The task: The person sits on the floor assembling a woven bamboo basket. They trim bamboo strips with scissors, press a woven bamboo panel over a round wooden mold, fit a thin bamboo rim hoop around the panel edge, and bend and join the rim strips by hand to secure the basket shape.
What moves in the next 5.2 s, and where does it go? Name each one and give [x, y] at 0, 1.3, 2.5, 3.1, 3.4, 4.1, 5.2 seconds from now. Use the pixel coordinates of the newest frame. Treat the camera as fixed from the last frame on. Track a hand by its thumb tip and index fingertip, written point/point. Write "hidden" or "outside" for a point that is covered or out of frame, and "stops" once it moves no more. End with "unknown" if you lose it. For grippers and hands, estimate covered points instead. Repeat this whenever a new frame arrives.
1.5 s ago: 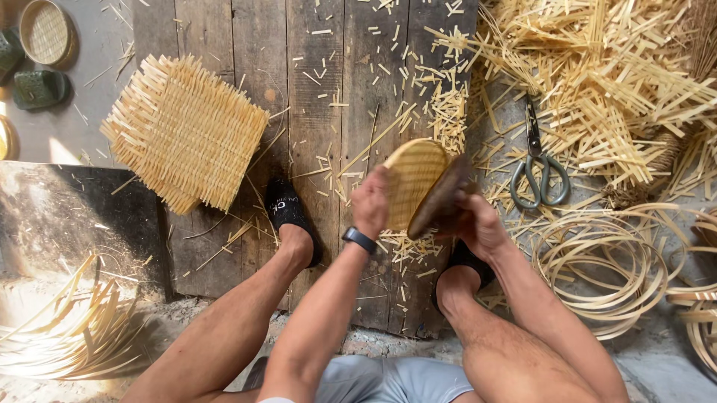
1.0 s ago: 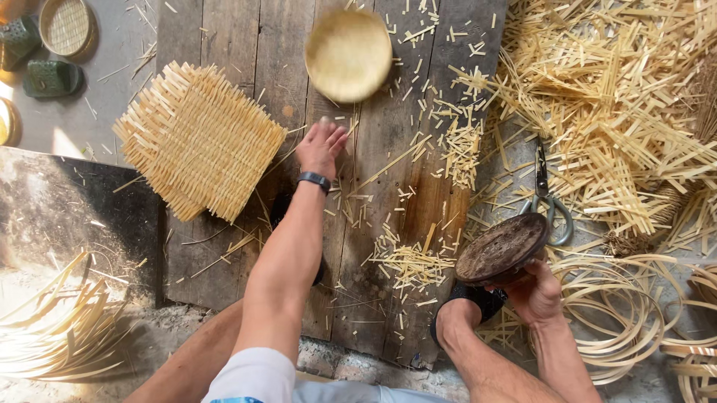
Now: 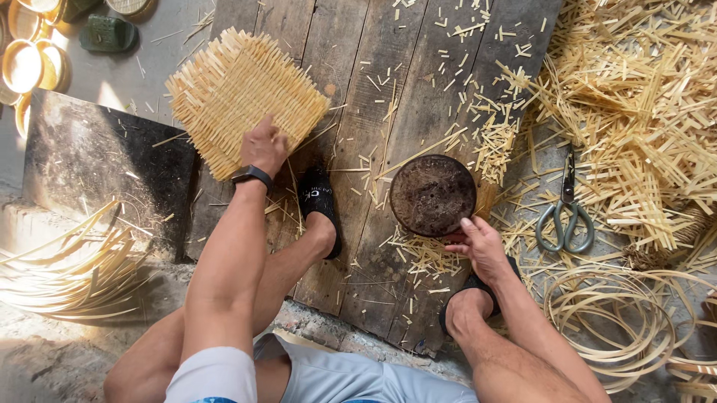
woven bamboo panel: [260, 104] [435, 193] [441, 191] stops
thin bamboo rim hoop: hidden hidden [656, 332] [699, 301] [622, 263] [599, 187] [471, 201]
left hand: [284, 141]/[273, 122] [393, 201]/[373, 177] [353, 149]/[332, 122] [547, 296]/[538, 250] [555, 264]/[563, 254] [531, 263]/[569, 253] [434, 136]/[410, 161]
right hand: [465, 221]/[456, 220] [466, 208]/[472, 210] [714, 369]/outside outside outside outside/[685, 187] [550, 166]/[550, 201]

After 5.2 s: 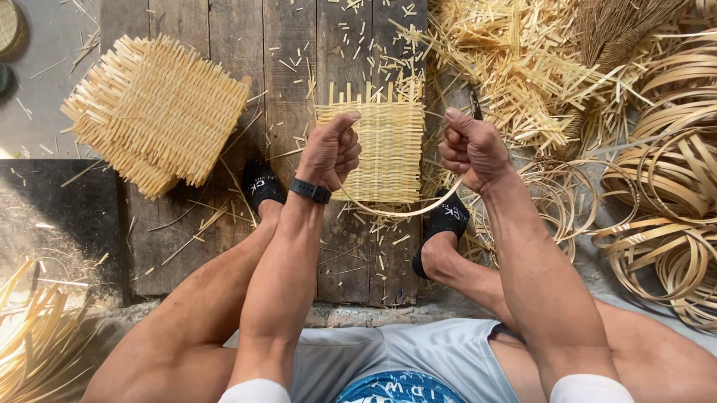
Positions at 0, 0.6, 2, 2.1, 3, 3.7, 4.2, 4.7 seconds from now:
dark round wooden mold: hidden hidden hidden hidden hidden hidden [373, 150] [368, 168]
thin bamboo rim hoop: [399, 157] [375, 160] [380, 162] [379, 162] [391, 173] [380, 179] [374, 175] [368, 171]
large metal scissors: [476, 107] [476, 107] [476, 107] [476, 107] [476, 107] [476, 107] [476, 107] [475, 141]
left hand: [353, 111]/[339, 137] [334, 150]/[329, 142] [340, 160]/[334, 155] [339, 159]/[335, 156] [378, 138]/[380, 135] [374, 140]/[368, 137] [374, 179]/[384, 167] [400, 190]/[373, 144]
right hand: [449, 110]/[457, 138] [415, 153]/[420, 144] [418, 148]/[420, 144] [417, 147]/[419, 143] [367, 222]/[363, 173] [402, 118]/[395, 124] [485, 168]/[489, 166] [462, 192]/[473, 181]

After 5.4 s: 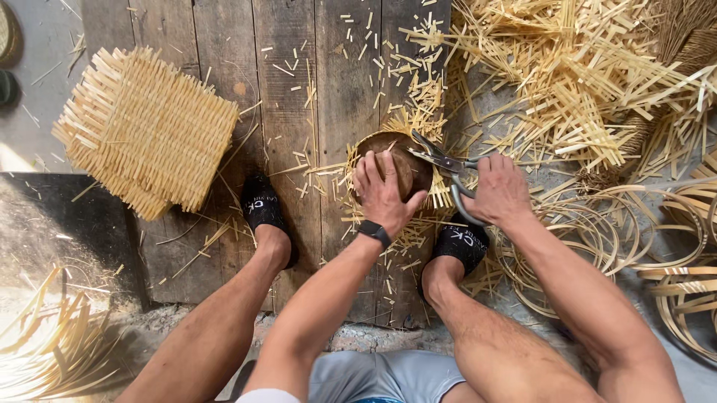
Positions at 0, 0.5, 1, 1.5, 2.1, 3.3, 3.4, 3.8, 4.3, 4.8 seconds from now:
dark round wooden mold: [393, 169] [394, 176] [393, 180] [398, 181] [398, 184] [394, 186] [395, 187] [393, 185] stops
large metal scissors: [455, 169] [461, 171] [464, 170] [464, 169] [459, 169] [465, 180] [467, 181] [463, 176] [463, 174] [475, 182]
left hand: [421, 196]/[385, 150] [407, 203]/[402, 157] [400, 209]/[402, 160] [418, 204]/[392, 156] [405, 215]/[410, 164] [406, 221]/[411, 169] [421, 213]/[400, 163] [413, 216]/[404, 164] [410, 214]/[405, 162] [402, 218]/[416, 178]
right hand: [464, 190]/[490, 174] [480, 169]/[491, 173] [482, 171]/[496, 177] [490, 174]/[498, 177] [469, 179]/[489, 171] [480, 175]/[490, 182] [479, 183]/[492, 181] [483, 178]/[495, 184] [480, 174]/[493, 178] [479, 172]/[495, 176]

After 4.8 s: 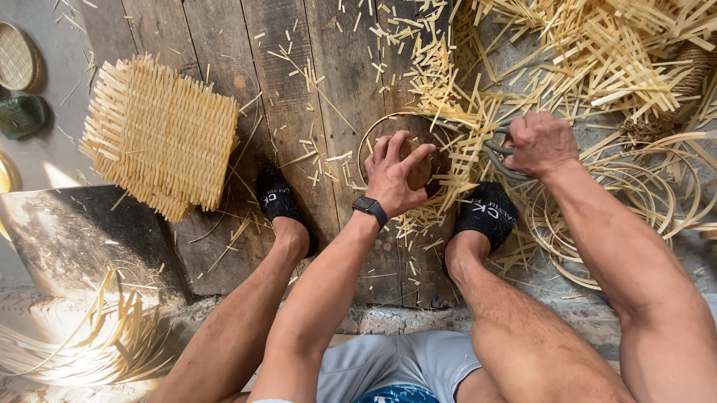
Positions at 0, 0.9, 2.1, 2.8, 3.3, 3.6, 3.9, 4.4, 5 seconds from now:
dark round wooden mold: [404, 157] [412, 164] [416, 171] [418, 158] [446, 156] [467, 158] [511, 166] [461, 157] [393, 131]
woven bamboo panel: hidden hidden hidden hidden [425, 134] [373, 139] [382, 149] outside outside
thin bamboo rim hoop: [404, 157] [413, 164] [417, 172] [417, 159] [428, 137] [373, 139] [382, 149] outside outside
large metal scissors: [496, 146] [565, 87] [563, 78] stops
woven bamboo panel: [176, 139] [176, 139] [176, 139] [176, 139] [176, 139] [176, 139] [176, 139] [176, 139] [164, 119]
left hand: [421, 193]/[432, 149] [402, 145]/[382, 132] [378, 166]/[373, 165] [395, 185]/[395, 181] [417, 150]/[418, 130] [324, 130]/[351, 137] [356, 173]/[361, 177] [425, 126]/[437, 145] [240, 145]/[188, 117]
right hand: [505, 133]/[524, 136] [527, 123]/[564, 103] [457, 175]/[459, 175] [452, 180]/[453, 181] [437, 166]/[437, 155] [506, 171]/[473, 153] [548, 182]/[510, 171] [500, 154]/[462, 153] [451, 151]/[445, 158]

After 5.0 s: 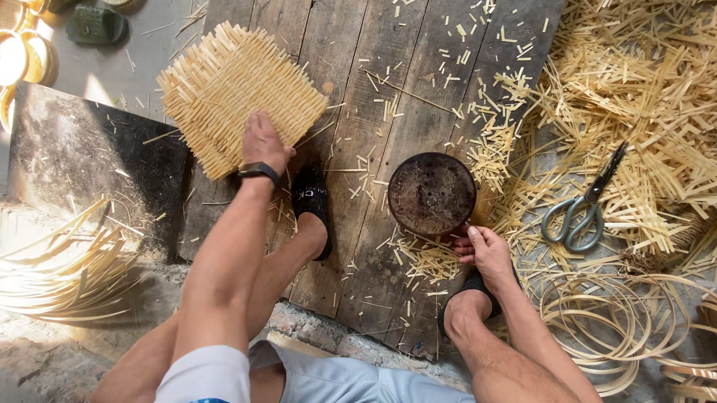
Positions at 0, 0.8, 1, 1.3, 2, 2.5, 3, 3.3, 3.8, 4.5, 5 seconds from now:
woven bamboo panel: [258, 103] [271, 114] [240, 57] [436, 194] [424, 205] [441, 193] stops
thin bamboo rim hoop: hidden hidden hidden hidden hidden [583, 344] [570, 295] [543, 345] [509, 262] [460, 212] [453, 196]
left hand: [296, 148]/[267, 107] [242, 100]/[243, 102] [273, 114]/[272, 111] [405, 245]/[418, 236] [380, 204]/[368, 183] [356, 167]/[331, 146] [545, 257]/[562, 245] [517, 192]/[509, 244] [500, 154]/[508, 206] [420, 142]/[405, 166] [399, 150]/[401, 165]
right hand: [471, 229]/[463, 233] [478, 234]/[467, 234] [488, 225]/[474, 225] [477, 220]/[477, 211] [551, 250]/[558, 247] [551, 308]/[563, 312] [615, 292]/[618, 275] [524, 262]/[542, 256] [501, 197]/[511, 183] [542, 170]/[522, 199] [523, 189]/[512, 196]

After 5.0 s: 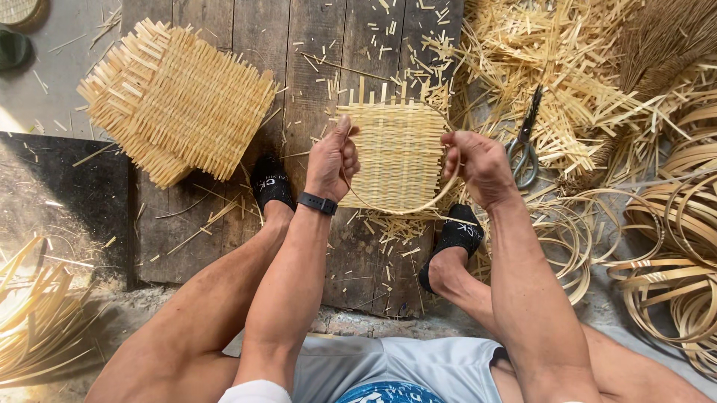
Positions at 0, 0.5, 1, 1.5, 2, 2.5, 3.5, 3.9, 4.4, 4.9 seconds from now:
large metal scissors: [523, 141] [523, 141] [523, 141] [523, 141] [523, 141] [523, 141] [523, 141] [523, 141] [569, 97] [511, 165]
woven bamboo panel: [392, 154] [392, 154] [392, 154] [392, 154] [392, 154] [398, 134] [401, 159] [400, 165] [403, 157] [407, 153]
thin bamboo rim hoop: [400, 157] [388, 165] [385, 163] [391, 166] [394, 159] [402, 160] [392, 162] [387, 167] [388, 170] [393, 165]
left hand: [342, 123]/[347, 137] [345, 157]/[344, 147] [342, 155]/[342, 147] [349, 156]/[349, 150] [359, 135]/[357, 133] [401, 122]/[405, 119] [403, 152]/[392, 130] [379, 209]/[389, 195] [408, 188]/[398, 146] [417, 178]/[380, 144]
right hand: [458, 137]/[450, 146] [428, 162]/[431, 154] [425, 157]/[427, 150] [429, 158]/[433, 151] [419, 155]/[432, 131] [375, 207]/[371, 160] [546, 129]/[549, 138] [500, 179]/[507, 174] [492, 188]/[494, 182] [456, 226]/[475, 221]

